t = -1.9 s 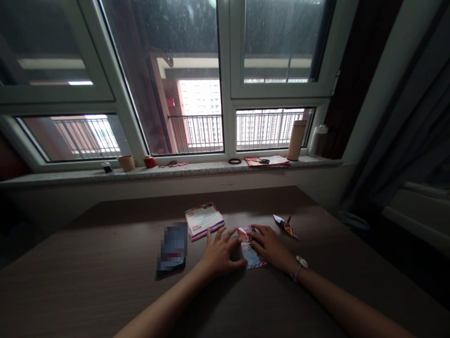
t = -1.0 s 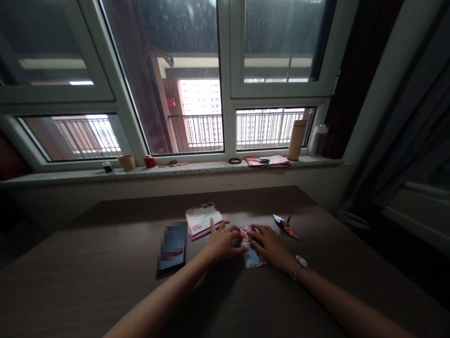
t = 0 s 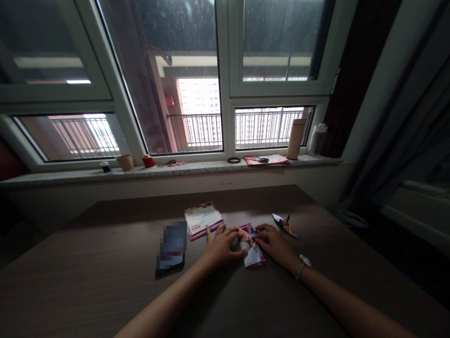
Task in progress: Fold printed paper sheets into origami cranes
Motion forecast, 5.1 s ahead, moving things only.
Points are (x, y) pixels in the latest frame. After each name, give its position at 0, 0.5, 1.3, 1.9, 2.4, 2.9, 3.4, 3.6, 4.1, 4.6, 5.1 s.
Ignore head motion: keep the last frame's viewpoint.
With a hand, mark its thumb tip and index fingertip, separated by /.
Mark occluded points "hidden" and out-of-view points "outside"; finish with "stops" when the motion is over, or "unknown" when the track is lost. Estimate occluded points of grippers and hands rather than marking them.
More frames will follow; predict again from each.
right hand: (256, 239)/(253, 240) (256, 240)/(253, 241) (264, 260)/(252, 240) (265, 260)/(254, 237) (261, 244)/(255, 244) (258, 241)/(253, 241) (258, 242)/(257, 245) (258, 240)/(254, 242) (257, 235)/(252, 232) (257, 240)/(254, 235) (258, 238)/(253, 229)

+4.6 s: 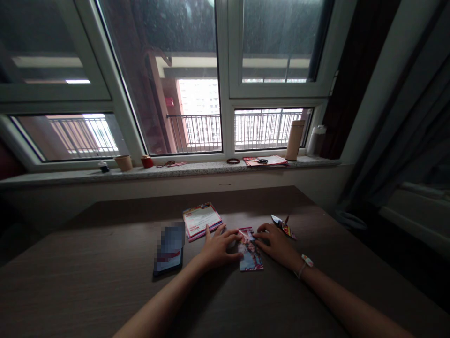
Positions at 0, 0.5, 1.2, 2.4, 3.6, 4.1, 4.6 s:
right hand: (256, 241)/(253, 236) (257, 240)/(252, 230) (256, 237)/(254, 237) (257, 245)/(254, 240) (258, 248)/(254, 237) (257, 244)/(258, 246) (254, 233)/(251, 233)

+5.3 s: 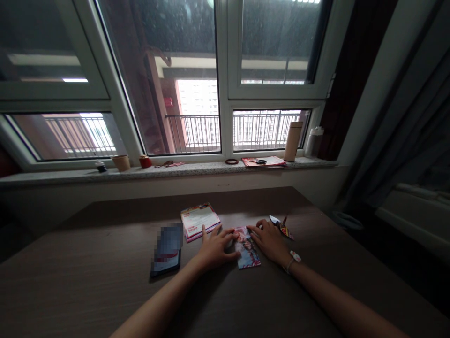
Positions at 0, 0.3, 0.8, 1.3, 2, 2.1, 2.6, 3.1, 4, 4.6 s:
right hand: (252, 234)/(248, 227) (255, 232)/(250, 230) (253, 234)/(249, 229) (252, 242)/(249, 231) (260, 268)/(250, 235) (260, 270)/(250, 235) (260, 271)/(251, 235) (259, 267)/(251, 235) (256, 249)/(252, 241) (256, 245)/(251, 240)

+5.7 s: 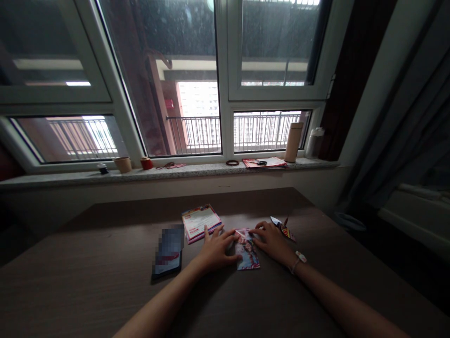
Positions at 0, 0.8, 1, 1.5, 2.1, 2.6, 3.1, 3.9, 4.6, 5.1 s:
partly folded printed paper sheet: (246, 250) (245, 250) (246, 250) (244, 248) (245, 241) stops
left hand: (241, 260)/(240, 239) (241, 260)/(240, 239) (241, 261)/(240, 238) (238, 250)/(239, 232) (238, 247)/(238, 236) (238, 254)/(246, 243) (239, 251)/(245, 245) (239, 254)/(245, 248) (242, 252)/(244, 248) (242, 251)/(243, 242)
right hand: (253, 239)/(250, 232) (259, 268)/(250, 234) (260, 271)/(251, 234) (255, 256)/(248, 238) (255, 249)/(250, 243) (255, 252)/(249, 249) (254, 246)/(249, 247) (256, 240)/(253, 239) (250, 246)/(246, 243) (250, 246)/(246, 241)

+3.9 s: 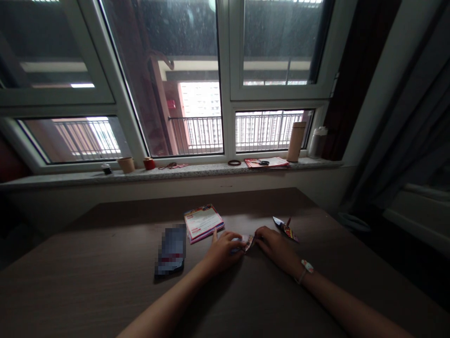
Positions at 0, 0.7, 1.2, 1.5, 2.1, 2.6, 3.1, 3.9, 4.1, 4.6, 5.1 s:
left hand: (242, 254)/(247, 249) (244, 252)/(247, 248) (244, 252)/(245, 243) (244, 252)/(246, 241) (244, 253)/(245, 238) (244, 253)/(243, 237) unknown
right hand: (258, 241)/(255, 239) (253, 247)/(248, 243) (252, 246)/(249, 242) (252, 246)/(248, 243) (251, 246)/(248, 242) (252, 246)/(248, 242) (251, 246)/(248, 242) (252, 244)/(248, 243) (251, 245)/(248, 243) (251, 246)/(248, 243) (251, 250)/(249, 244)

